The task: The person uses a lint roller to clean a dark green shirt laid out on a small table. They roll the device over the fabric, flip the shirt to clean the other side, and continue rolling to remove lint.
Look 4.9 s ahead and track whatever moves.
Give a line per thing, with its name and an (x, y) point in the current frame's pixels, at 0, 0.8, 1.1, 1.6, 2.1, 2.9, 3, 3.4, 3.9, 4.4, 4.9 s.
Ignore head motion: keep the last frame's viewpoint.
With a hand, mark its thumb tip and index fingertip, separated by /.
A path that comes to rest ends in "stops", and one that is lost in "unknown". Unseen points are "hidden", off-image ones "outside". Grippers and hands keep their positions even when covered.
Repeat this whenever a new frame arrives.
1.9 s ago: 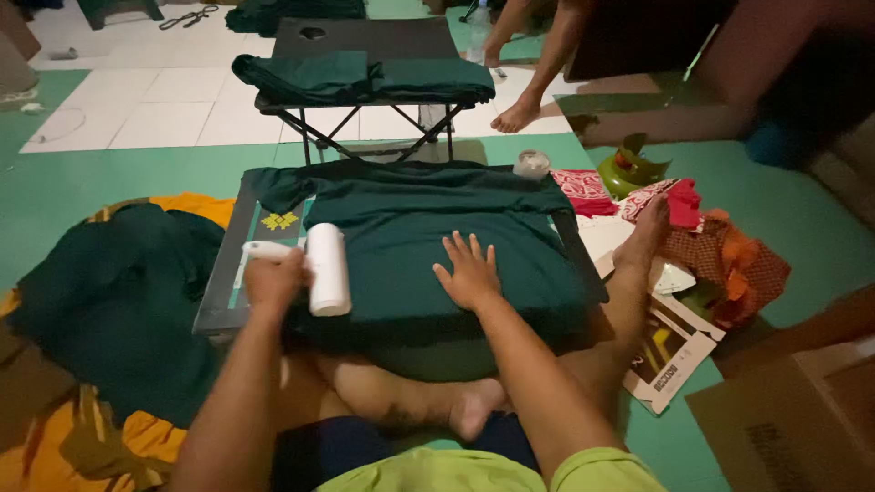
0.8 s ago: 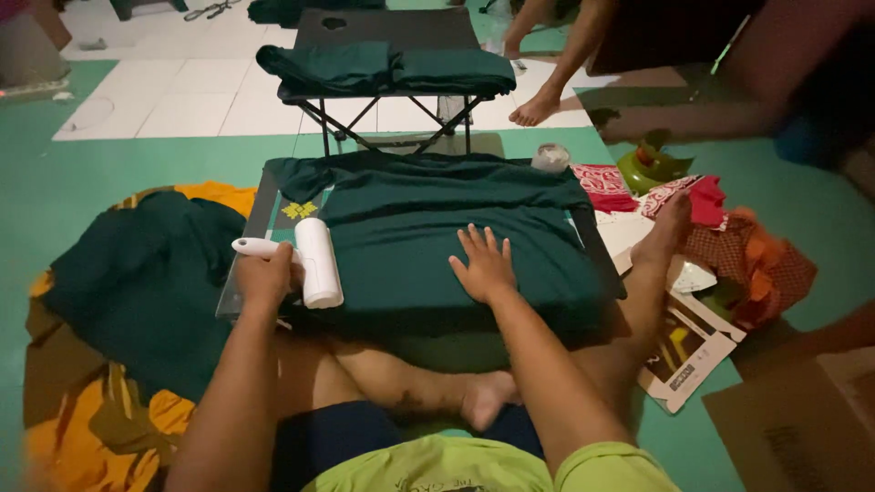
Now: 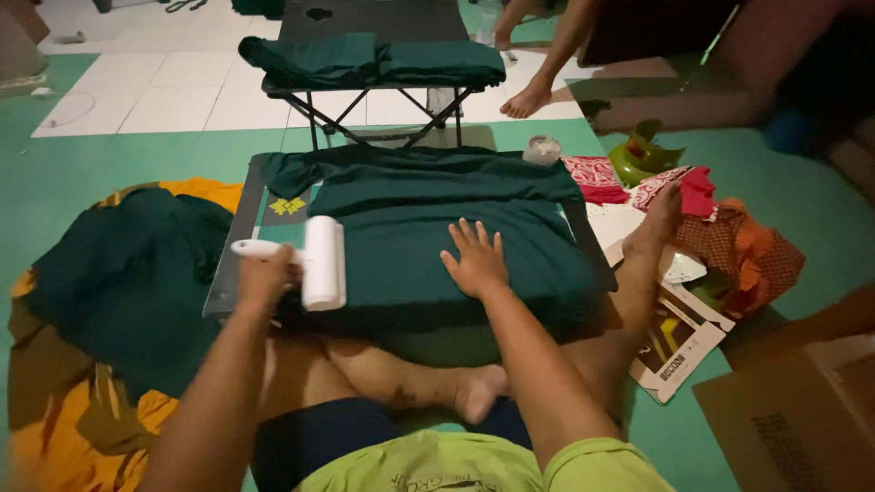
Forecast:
white lint roller: (316, 261) (379, 252) (306, 269) (407, 247) (295, 271) (359, 261) (323, 269) (340, 246) (302, 264) (286, 209) (256, 239)
left hand: (293, 250)/(286, 262) (358, 242)/(357, 256) (281, 262)/(279, 270) (390, 235)/(390, 247) (271, 262)/(265, 271) (335, 247)/(328, 260) (294, 257)/(286, 270) (301, 236)/(310, 248) (292, 255)/(278, 261) (286, 249)/(287, 214) (283, 273)/(299, 252)

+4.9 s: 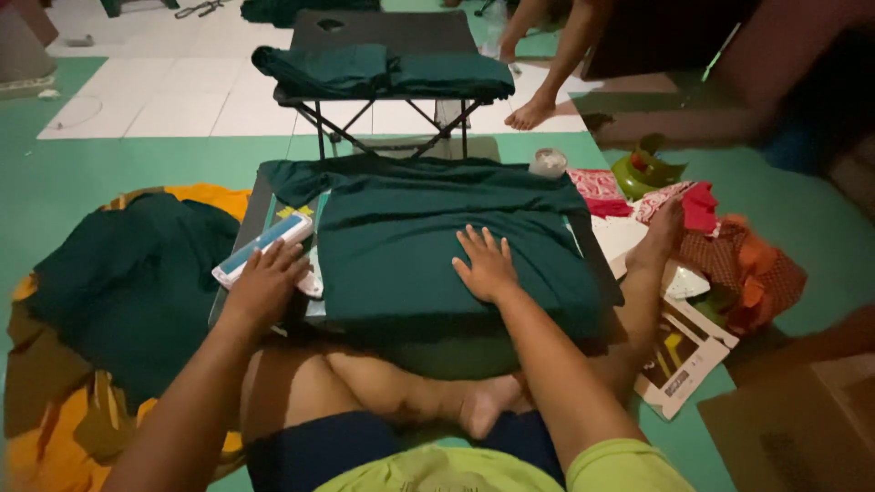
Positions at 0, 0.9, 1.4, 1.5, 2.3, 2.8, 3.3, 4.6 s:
white lint roller: (265, 249) (268, 249) (268, 249) (268, 249) (268, 249) (268, 249) (268, 249) (258, 211)
left hand: (290, 283)/(307, 263) (365, 232)/(347, 220) (363, 215)/(354, 217) (363, 207)/(356, 210) (409, 232)/(386, 215) (416, 307)/(408, 273) (335, 330)/(357, 297) (273, 226)/(261, 222)
right hand: (456, 261)/(459, 235) (548, 252)/(550, 232) (560, 231)/(561, 230) (560, 224)/(561, 226) (493, 261)/(500, 239) stops

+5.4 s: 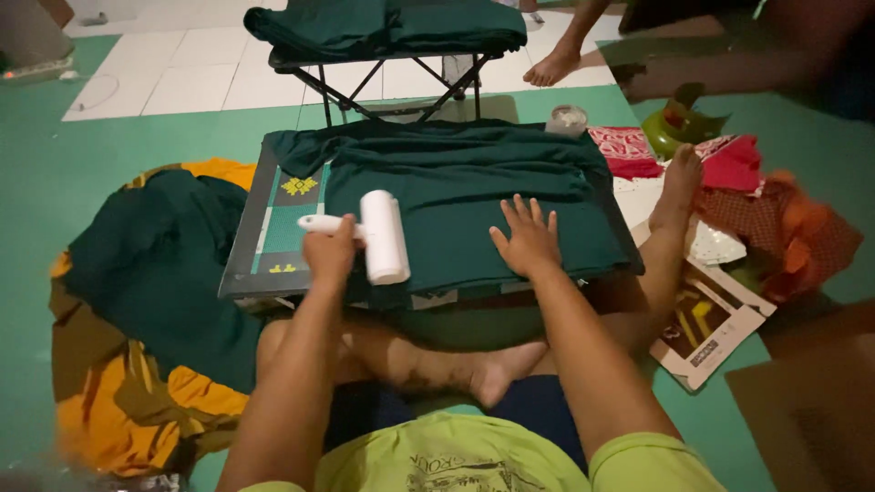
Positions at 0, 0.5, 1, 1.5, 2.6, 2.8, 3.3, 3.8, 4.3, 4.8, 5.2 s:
white lint roller: (376, 236) (307, 245) (417, 230) (314, 245) (311, 243) (331, 224) (434, 241) (304, 262) (355, 223) (353, 200) (398, 231)
dark green shirt: (468, 205) (460, 206) (463, 208) (453, 211) (451, 214) (463, 211) (462, 205) (458, 209) (461, 205) (457, 198) (452, 199)
left hand: (355, 221)/(340, 233) (279, 228)/(274, 240) (400, 212)/(390, 225) (287, 228)/(278, 240) (278, 232)/(270, 244) (299, 214)/(301, 224) (415, 225)/(409, 237) (277, 251)/(265, 262) (323, 213)/(327, 224) (320, 189)/(322, 200) (375, 213)/(372, 229)

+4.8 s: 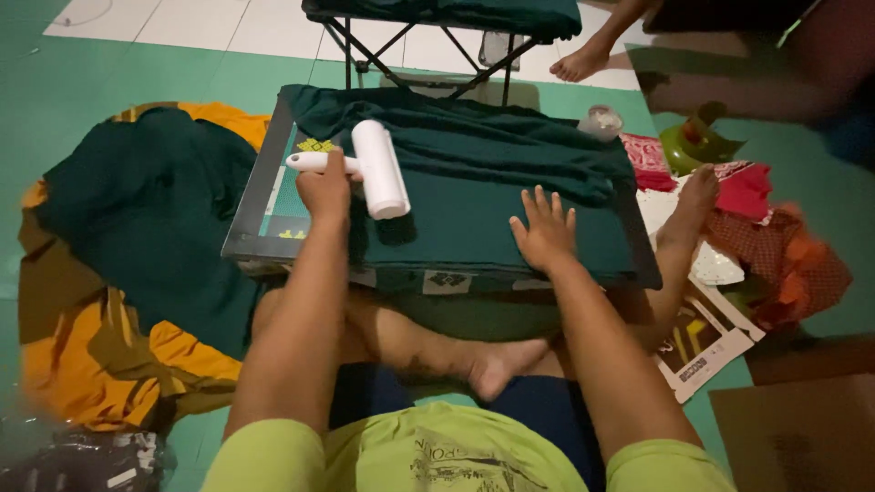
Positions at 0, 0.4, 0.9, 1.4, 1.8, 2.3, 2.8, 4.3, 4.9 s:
white lint roller: (372, 169) (414, 209) (292, 219) (417, 209) (303, 214) (250, 166) (373, 201) (467, 348) (455, 355)
left hand: (342, 153)/(341, 165) (396, 187)/(388, 203) (262, 196)/(257, 212) (401, 187)/(394, 205) (273, 194)/(265, 209) (262, 201)/(272, 185) (376, 256)/(393, 241) (426, 358)/(421, 320) (405, 356)/(402, 327)
right hand: (513, 219)/(525, 194) (509, 219)/(523, 193) (508, 219)/(523, 194) (511, 219)/(525, 195) (509, 220)/(522, 194) (510, 219)/(523, 193) (511, 221)/(519, 195) (526, 354)/(517, 311) (519, 358)/(505, 328)

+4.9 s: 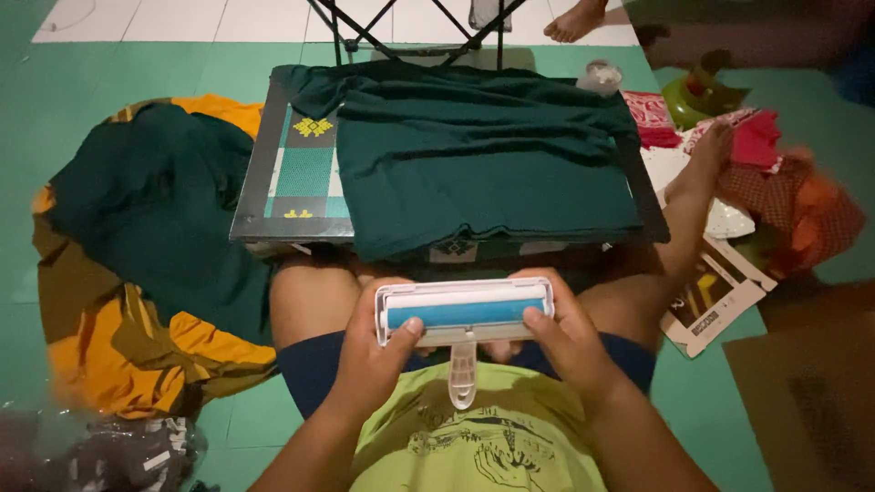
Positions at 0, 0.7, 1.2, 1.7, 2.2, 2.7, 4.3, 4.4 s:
white lint roller: (463, 316) (478, 313) (470, 314) (465, 296) (467, 294) (465, 293) (184, 325) (209, 307)
dark green shirt: (481, 159) (481, 159) (481, 159) (481, 159) (481, 159) (481, 159) (463, 170) (464, 169)
left hand: (414, 320)/(410, 293) (439, 337)/(435, 289) (415, 296)/(420, 303) (414, 287)/(418, 272) (423, 295)/(416, 264) (423, 298)/(415, 267) (211, 362)/(194, 322) (277, 261)/(239, 261)
right hand: (526, 312)/(511, 287) (528, 328)/(521, 286) (524, 296)/(517, 296) (518, 286)/(515, 259) (520, 293)/(518, 254) (520, 295)/(519, 256) (449, 298)/(455, 298) (444, 300)/(445, 299)

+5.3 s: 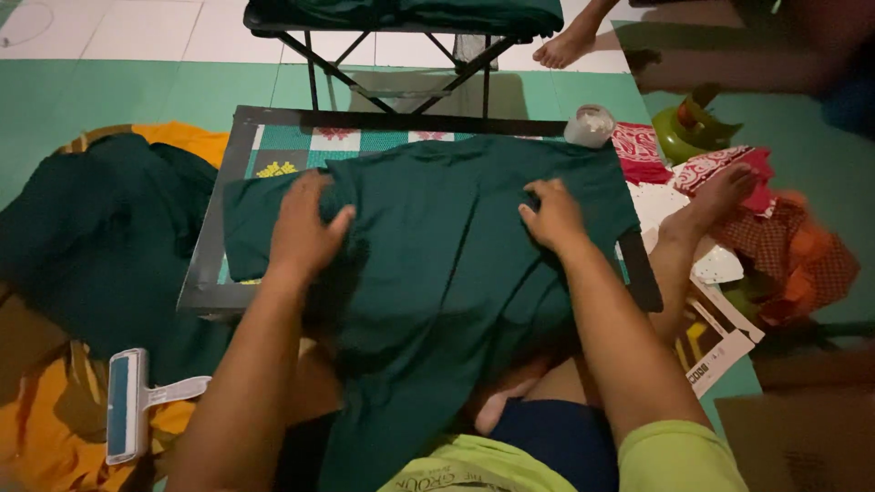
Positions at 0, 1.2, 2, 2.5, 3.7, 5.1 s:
dark green shirt: (440, 267) (491, 362) (466, 337) (453, 374) (402, 253) (404, 248)
left hand: (352, 218)/(327, 187) (435, 339)/(447, 314) (257, 305)/(270, 310) (269, 371)/(272, 356) (265, 160)/(259, 162) (229, 157)/(219, 148)
right hand: (523, 210)/(530, 188) (487, 290)/(463, 289) (636, 211)/(613, 196) (647, 245)/(634, 231) (534, 162)/(543, 165) (596, 174)/(593, 168)

